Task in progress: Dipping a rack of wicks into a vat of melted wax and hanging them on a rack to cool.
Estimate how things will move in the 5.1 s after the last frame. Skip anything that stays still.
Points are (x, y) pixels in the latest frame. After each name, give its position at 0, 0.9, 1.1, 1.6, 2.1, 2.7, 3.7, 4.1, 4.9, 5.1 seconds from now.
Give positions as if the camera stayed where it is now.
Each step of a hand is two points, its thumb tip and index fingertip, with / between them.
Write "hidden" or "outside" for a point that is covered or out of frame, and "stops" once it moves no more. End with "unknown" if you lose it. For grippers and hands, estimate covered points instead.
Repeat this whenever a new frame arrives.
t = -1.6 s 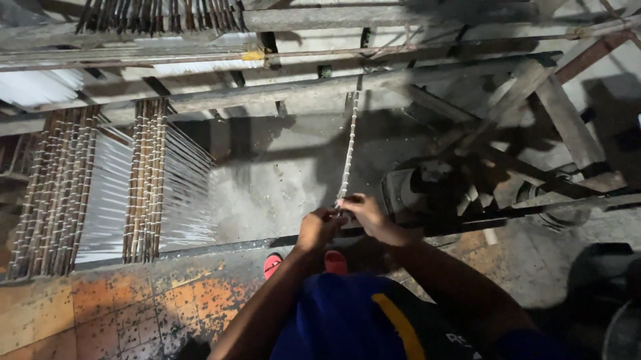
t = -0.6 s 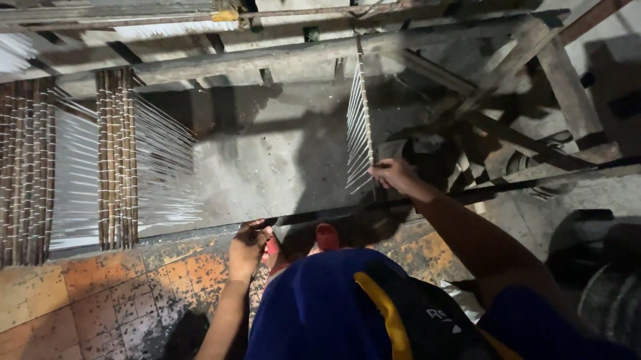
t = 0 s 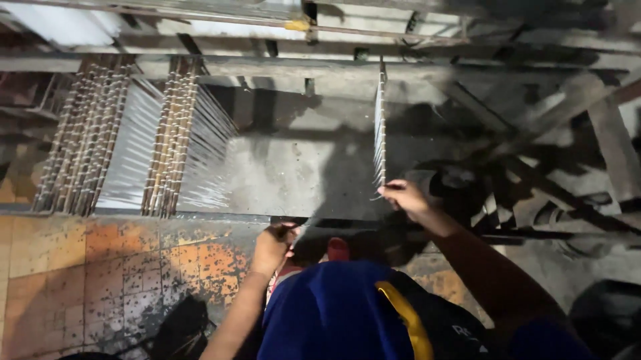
wooden rod with hanging wicks: (383, 133) (282, 135) (283, 135) (290, 134) (290, 136) (339, 135) (367, 137) stops
left hand: (298, 233)/(295, 226) (263, 230)/(261, 225) (246, 243)/(247, 235) (251, 248)/(249, 246) (256, 246)/(257, 239) (271, 241)/(270, 239) (280, 241)/(277, 238) stops
right hand: (379, 190)/(381, 188) (288, 193)/(291, 191) (288, 189)/(292, 187) (291, 189)/(296, 188) (291, 190)/(296, 188) (334, 193)/(337, 191) (361, 193)/(364, 191) (360, 193)/(364, 190) (365, 192)/(368, 190) (367, 192)/(370, 191)

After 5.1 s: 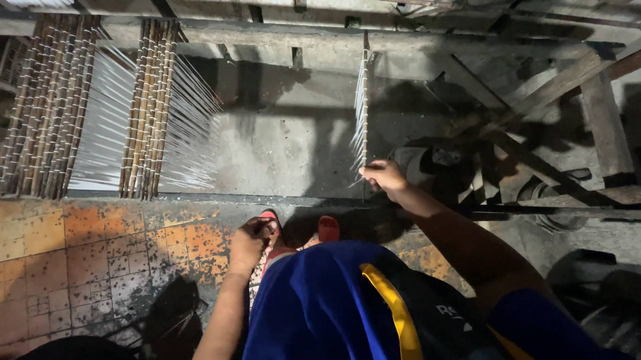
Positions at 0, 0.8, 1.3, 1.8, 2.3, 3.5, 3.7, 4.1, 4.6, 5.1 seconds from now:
wooden rod with hanging wicks: hidden hidden hidden hidden hidden (138, 110) (113, 106) outside outside outside
left hand: (272, 225)/(271, 222) (276, 225)/(272, 223) (274, 224)/(271, 220) (271, 223)/(270, 220) (183, 217)/(189, 216) (132, 178)/(131, 177) (114, 181)/(114, 178) outside outside outside
right hand: (361, 171)/(365, 169) (360, 171)/(364, 171) (362, 172)/(368, 173) (381, 155)/(385, 166) (337, 181)/(334, 169) (265, 207)/(268, 200) (261, 210)/(264, 203) (259, 203)/(259, 195) (255, 215)/(249, 212) (193, 269)/(190, 268)

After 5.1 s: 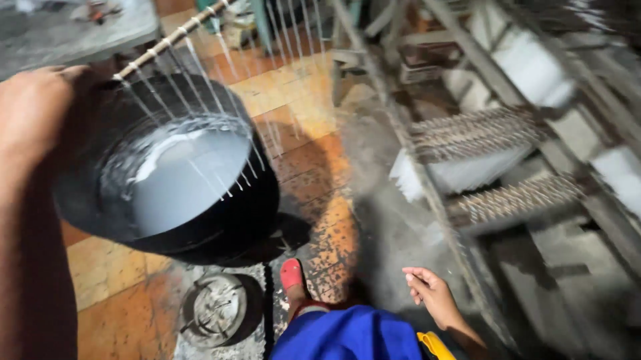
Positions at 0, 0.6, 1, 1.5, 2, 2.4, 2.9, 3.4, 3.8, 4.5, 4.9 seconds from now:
wooden rod with hanging wicks: (180, 33) (106, 100) (157, 150) (185, 169) (191, 170) (192, 172) (190, 169) (118, 106) (64, 55) (62, 63) (84, 78)
left hand: (105, 95)/(99, 81) (30, 182)/(19, 188) (99, 213)/(106, 210) (151, 213)/(156, 217) (156, 217)/(163, 222) (158, 219)/(165, 224) (156, 212)/(161, 218) (43, 149)/(45, 159) outside outside outside
right hand: (409, 277)/(403, 272) (293, 197)/(291, 194) (271, 172)/(271, 164) (231, 165)/(232, 161) (230, 167)/(231, 162) (232, 167)/(234, 163) (232, 166)/(232, 161) (231, 163)/(232, 160) (234, 166)/(234, 162) (228, 166)/(236, 166) (227, 166)/(237, 167)

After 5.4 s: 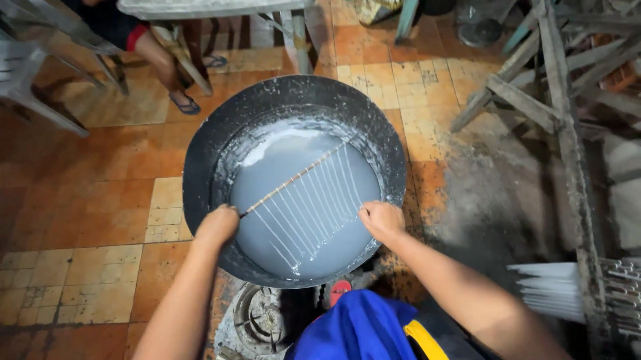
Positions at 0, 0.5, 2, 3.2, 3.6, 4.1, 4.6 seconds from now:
wooden rod with hanging wicks: (295, 177) (303, 175) (298, 168) (279, 109) (292, 142) (277, 132) (279, 136)
left hand: (231, 214)/(232, 214) (256, 209)/(257, 214) (249, 202)/(251, 206) (146, 176)/(154, 167) (165, 206)/(172, 191) (244, 185)/(241, 181) (271, 151)/(269, 151)
right hand: (361, 210)/(369, 219) (361, 213)/(372, 224) (362, 210)/(372, 220) (359, 163)/(363, 161) (313, 130)/(313, 120) (303, 129)/(307, 125) (303, 136)/(305, 130)

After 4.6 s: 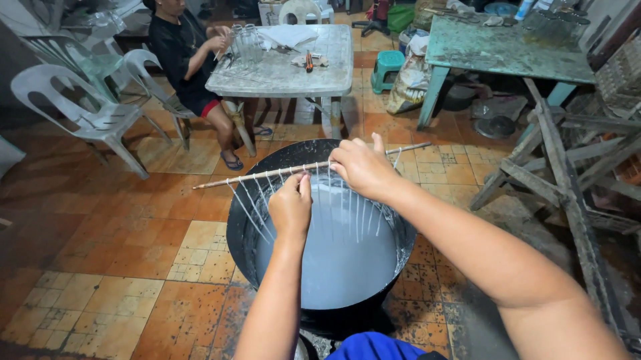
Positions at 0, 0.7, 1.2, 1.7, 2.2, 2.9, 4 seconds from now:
wooden rod with hanging wicks: (316, 165) (318, 170) (321, 186) (327, 210) (324, 225) (325, 236) (314, 180)
left hand: (307, 177)/(306, 178) (307, 195)/(303, 194) (298, 196)/(292, 191) (308, 220)/(303, 217) (312, 230)/(309, 229) (317, 241)/(313, 240) (298, 182)/(297, 182)
right hand: (333, 166)/(335, 164) (336, 170)/(338, 167) (339, 188)/(339, 180) (402, 226)/(395, 234) (377, 247)/(379, 257) (378, 250)/(380, 262) (376, 242)/(378, 250)

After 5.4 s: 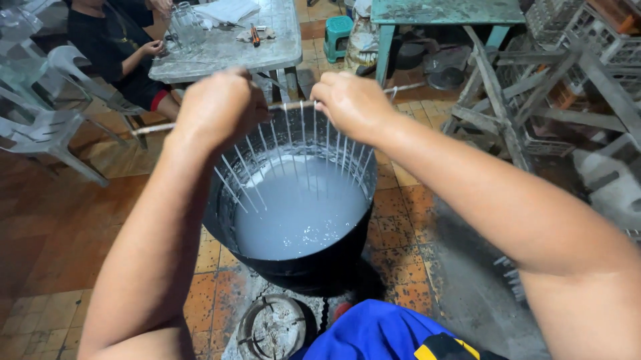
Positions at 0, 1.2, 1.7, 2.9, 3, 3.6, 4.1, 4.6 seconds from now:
wooden rod with hanging wicks: (285, 106) outside outside outside outside outside outside outside
left hand: (264, 114)/(261, 115) (546, 226)/(535, 214) outside outside outside outside outside outside

